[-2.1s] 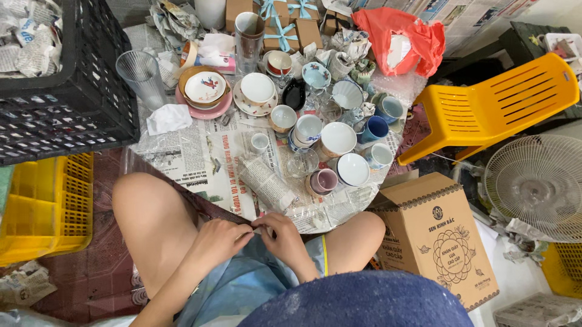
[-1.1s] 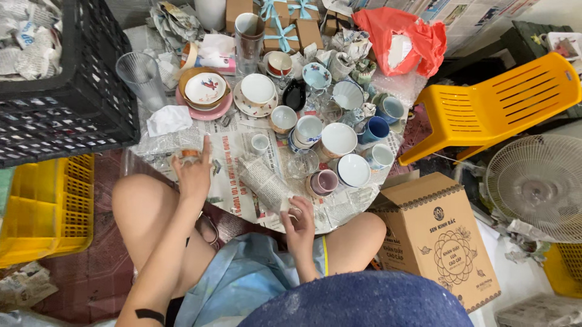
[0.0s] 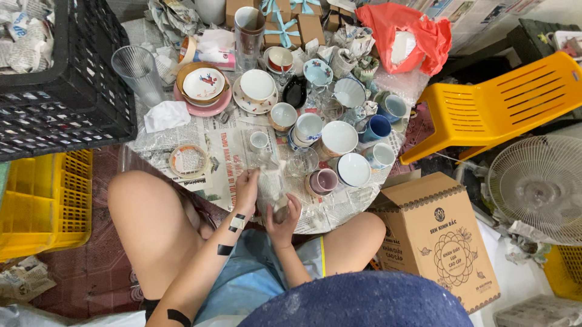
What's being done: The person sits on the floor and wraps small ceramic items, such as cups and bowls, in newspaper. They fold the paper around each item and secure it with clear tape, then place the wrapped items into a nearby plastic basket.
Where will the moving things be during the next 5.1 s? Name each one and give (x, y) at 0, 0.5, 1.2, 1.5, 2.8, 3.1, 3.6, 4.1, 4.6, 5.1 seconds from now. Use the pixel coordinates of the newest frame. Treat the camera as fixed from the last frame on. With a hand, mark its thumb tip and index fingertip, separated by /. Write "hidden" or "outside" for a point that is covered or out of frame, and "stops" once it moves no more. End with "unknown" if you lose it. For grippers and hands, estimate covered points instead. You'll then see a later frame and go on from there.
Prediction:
newspaper-wrapped cup: (270, 192) (272, 190) (279, 193) (283, 197) (284, 195) (283, 193) (280, 192) (280, 197) (288, 197) (280, 193)
left hand: (257, 168)/(254, 165) (264, 175)/(264, 167) (270, 192)/(274, 175) (273, 194)/(276, 185) (287, 210)/(277, 175) (288, 211)/(284, 175) (283, 204)/(279, 178) (273, 185)/(280, 182) (283, 193)/(283, 185) (281, 190)/(275, 181)
right hand: (270, 205)/(290, 199) (268, 209)/(302, 193) (274, 212)/(312, 182) (276, 213)/(312, 182) (293, 207)/(304, 188) (293, 206)/(309, 185) (284, 201)/(300, 182) (285, 197)/(305, 180) (286, 192)/(312, 183) (282, 198)/(294, 185)

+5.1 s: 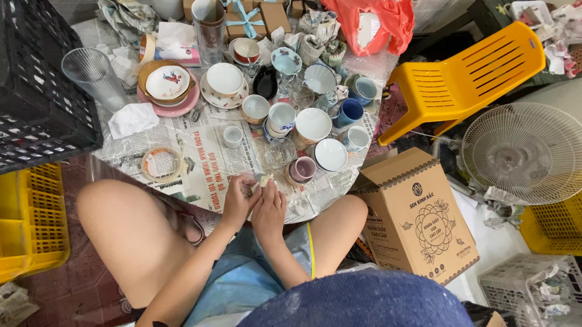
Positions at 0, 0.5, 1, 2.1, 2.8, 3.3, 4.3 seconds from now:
left hand: (258, 189)/(251, 180) (252, 186)/(258, 180) (258, 198)/(260, 185) (261, 202)/(269, 189) (259, 195)/(260, 176) (258, 191)/(256, 181) (258, 195)/(264, 181)
right hand: (260, 197)/(271, 182) (261, 199)/(266, 183) (263, 200)/(268, 185) (269, 193)/(273, 186) (272, 191)/(275, 189) (277, 192)/(277, 191) (280, 191)/(281, 194)

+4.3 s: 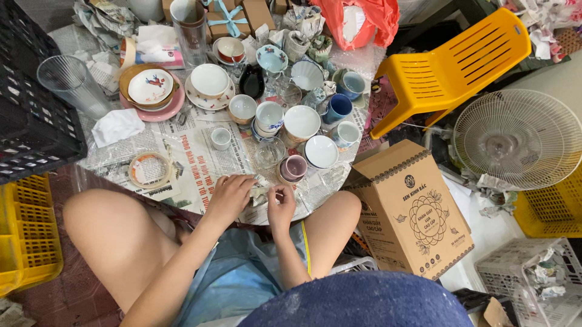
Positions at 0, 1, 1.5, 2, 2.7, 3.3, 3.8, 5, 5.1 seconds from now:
newspaper-wrapped cup: (257, 194) (249, 186) (246, 189) (243, 190) (247, 192) (246, 188) (256, 192) (245, 184) (242, 184)
left hand: (249, 193)/(254, 179) (247, 194)/(242, 167) (247, 192)/(246, 180) (240, 197)/(242, 184) (243, 192)/(239, 190) (248, 189)/(245, 180) (259, 211)/(258, 180) (233, 200)/(226, 184) (237, 202)/(225, 177)
right hand: (271, 188)/(273, 191) (254, 194)/(258, 174) (254, 190)/(255, 179) (253, 185)/(253, 179) (261, 184)/(259, 175) (258, 183)/(255, 177) (266, 190)/(262, 171) (240, 201)/(261, 171) (240, 202)/(257, 172)

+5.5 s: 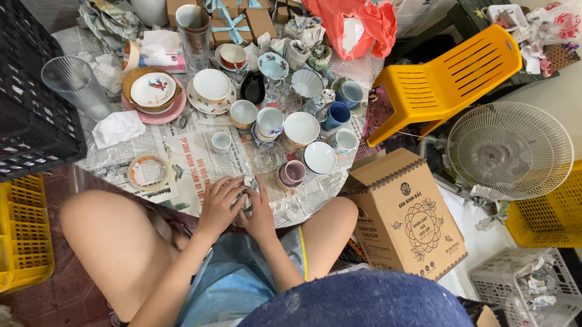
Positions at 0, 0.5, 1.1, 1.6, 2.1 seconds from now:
newspaper-wrapped cup: (246, 194) (253, 193) (251, 192) (240, 184) (236, 186)
left hand: (245, 196)/(244, 183) (249, 196)/(245, 185) (240, 214)/(243, 204) (227, 203)/(234, 187) (216, 191)/(212, 175)
right hand: (240, 210)/(247, 187) (254, 192)/(260, 182) (255, 189)/(260, 184) (249, 180)/(253, 169) (271, 190)/(275, 181)

